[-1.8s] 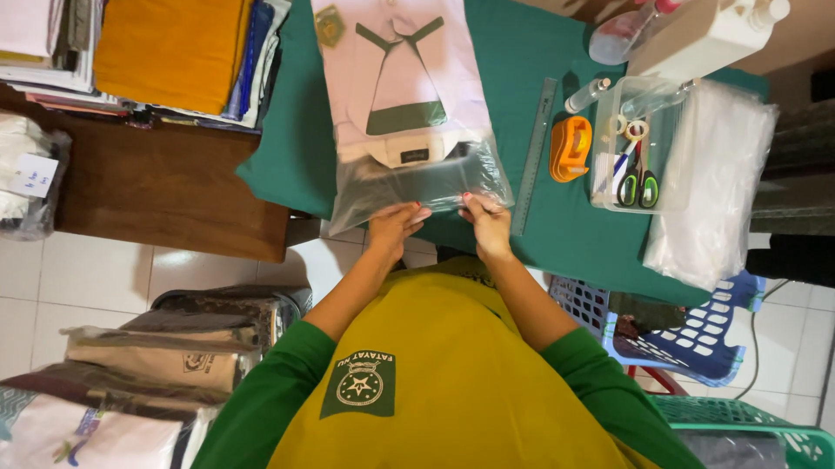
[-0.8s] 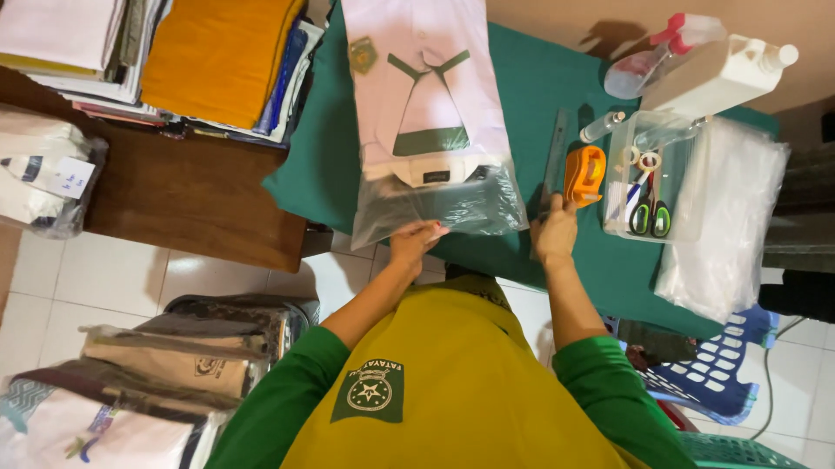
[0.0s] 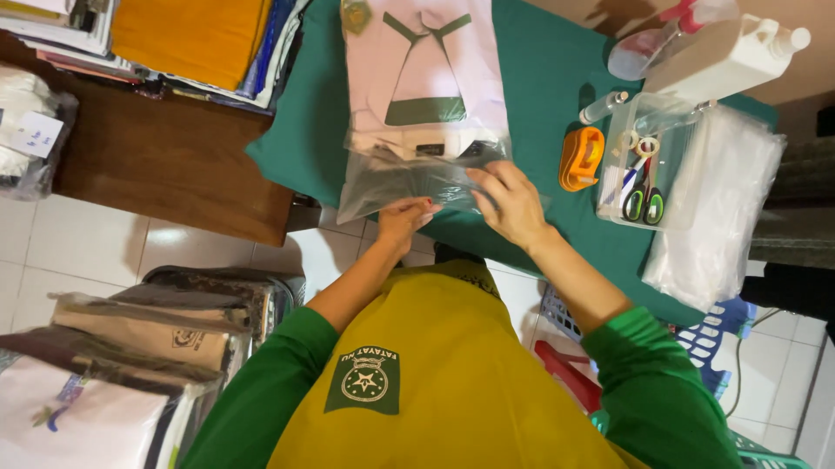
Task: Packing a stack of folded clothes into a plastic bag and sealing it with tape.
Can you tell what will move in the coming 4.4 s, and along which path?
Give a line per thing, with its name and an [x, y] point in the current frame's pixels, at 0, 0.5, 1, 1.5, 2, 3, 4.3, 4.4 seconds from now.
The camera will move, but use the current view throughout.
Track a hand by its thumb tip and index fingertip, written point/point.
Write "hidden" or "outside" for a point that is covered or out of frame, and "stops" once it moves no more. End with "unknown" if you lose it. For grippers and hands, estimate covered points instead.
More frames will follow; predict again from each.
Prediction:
metal ruler: [457, 179] [436, 191] [433, 192] [431, 192] [437, 189] stops
left hand: [425, 202]/[428, 202] [425, 201]/[429, 201] [419, 202]/[426, 198] [407, 189]/[424, 197] stops
right hand: [477, 191]/[474, 172] [466, 205]/[447, 188] [467, 205]/[447, 189] [479, 206]/[475, 191] [474, 200]/[477, 187] [490, 196]/[488, 193] [496, 198]/[504, 199] [496, 198]/[503, 200]

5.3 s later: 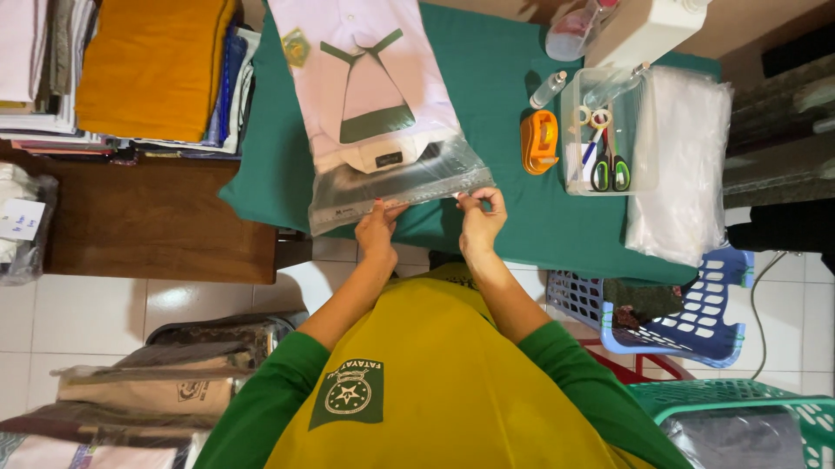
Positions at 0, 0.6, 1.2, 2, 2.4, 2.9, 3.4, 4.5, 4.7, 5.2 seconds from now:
left hand: [379, 201]/[393, 204] [376, 202]/[390, 207] [377, 200]/[392, 204] [379, 198]/[393, 203] [380, 200]/[394, 201] [378, 197]/[393, 197] [378, 198]/[392, 198] [381, 196]/[393, 198] [388, 208]/[391, 203] [335, 212]/[332, 217]
right hand: [462, 194]/[475, 194] [468, 205]/[469, 190] [466, 202]/[463, 190] [485, 201]/[483, 195] [486, 213]/[477, 201] [486, 206]/[477, 196] [491, 194]/[481, 185] [490, 190]/[470, 174] stops

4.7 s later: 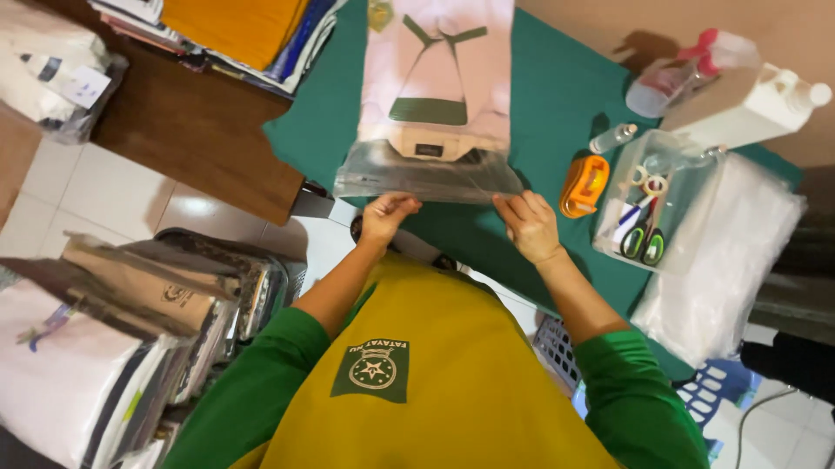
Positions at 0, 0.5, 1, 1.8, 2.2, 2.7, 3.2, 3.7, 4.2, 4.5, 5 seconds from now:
left hand: [406, 200]/[411, 197] [355, 185]/[351, 189] [354, 192]/[335, 178] [350, 201]/[361, 189] [348, 200]/[361, 189] [356, 194]/[360, 186] [357, 189]/[359, 187] [361, 181]/[359, 177] [360, 173]/[360, 170] [359, 175]/[358, 173] [351, 180]/[367, 180]
right hand: [507, 218]/[494, 197] [508, 216]/[494, 199] [510, 217]/[496, 199] [516, 220]/[499, 201] [515, 219]/[499, 201] [518, 210]/[506, 197] [513, 198]/[513, 189] [519, 190]/[519, 188] [520, 189]/[520, 188] [520, 191]/[520, 188] [523, 194]/[510, 194]

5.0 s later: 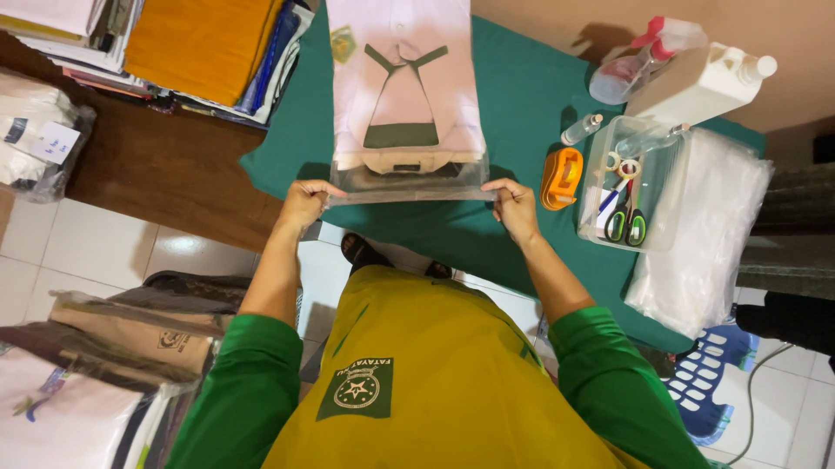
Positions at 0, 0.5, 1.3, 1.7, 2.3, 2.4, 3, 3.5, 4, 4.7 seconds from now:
metal ruler: [411, 195] [406, 193] [408, 186] [409, 183] [412, 192] [413, 191] [413, 198] [414, 198] [415, 197] [431, 187]
left hand: [326, 196]/[342, 194] [321, 197]/[338, 193] [328, 193]/[334, 194] [328, 186]/[328, 192] [333, 190]/[332, 187] [333, 190]/[334, 187] [327, 201]/[338, 191] [345, 213]/[341, 194] [344, 210]/[341, 204] [362, 209]/[353, 212]
right hand: [497, 187]/[484, 189] [485, 199]/[481, 188] [489, 188]/[480, 187] [490, 179]/[486, 181] [489, 182]/[486, 177] [491, 184]/[488, 178] [491, 210]/[487, 191] [490, 207]/[484, 191] [490, 199]/[487, 195] [498, 162]/[498, 160]

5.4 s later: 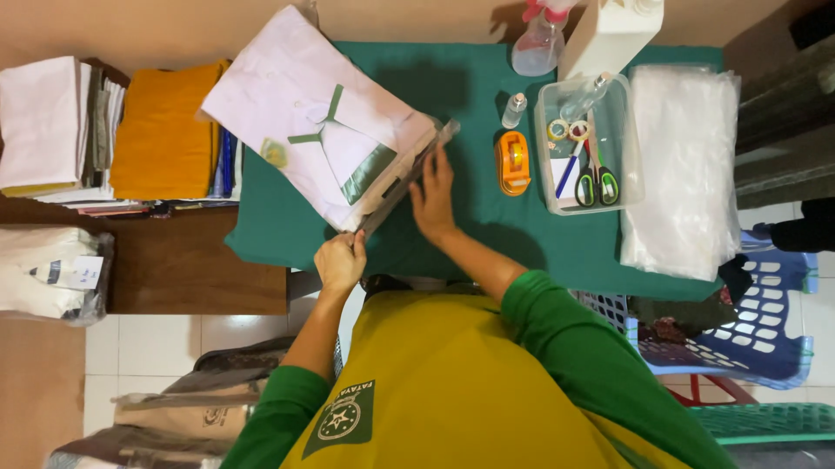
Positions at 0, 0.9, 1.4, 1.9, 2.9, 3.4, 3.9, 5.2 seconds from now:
orange tape dispenser: [513, 163] [513, 163] [513, 163] [507, 169] [493, 187] stops
right hand: [413, 182]/[427, 152] [390, 174]/[417, 145] [419, 250]/[419, 222] [499, 189]/[533, 167] [505, 200]/[506, 202] [508, 208]/[508, 211] [505, 216]/[505, 217] [398, 183]/[396, 181]

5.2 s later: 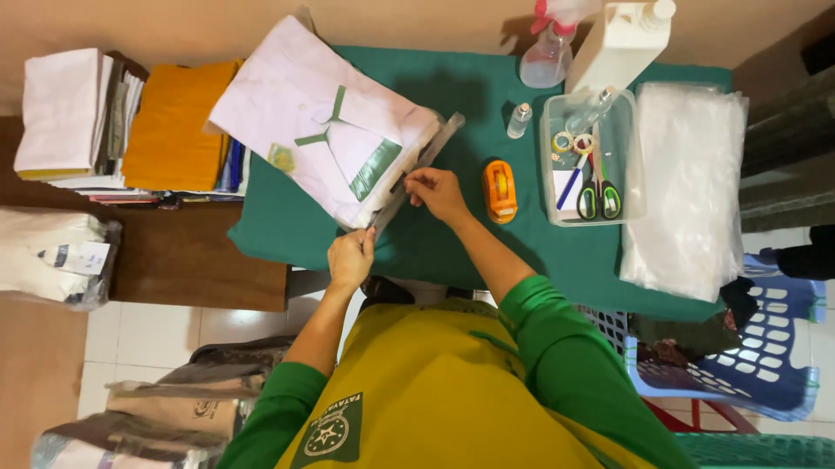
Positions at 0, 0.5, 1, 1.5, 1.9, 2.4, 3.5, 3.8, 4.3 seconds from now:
right hand: [408, 184]/[406, 182] [404, 177]/[406, 182] [403, 179]/[412, 186] [401, 185]/[421, 189] [482, 203]/[493, 197] [510, 205]/[512, 205] [504, 224]/[502, 227] [447, 236]/[449, 236] [376, 215]/[375, 214]

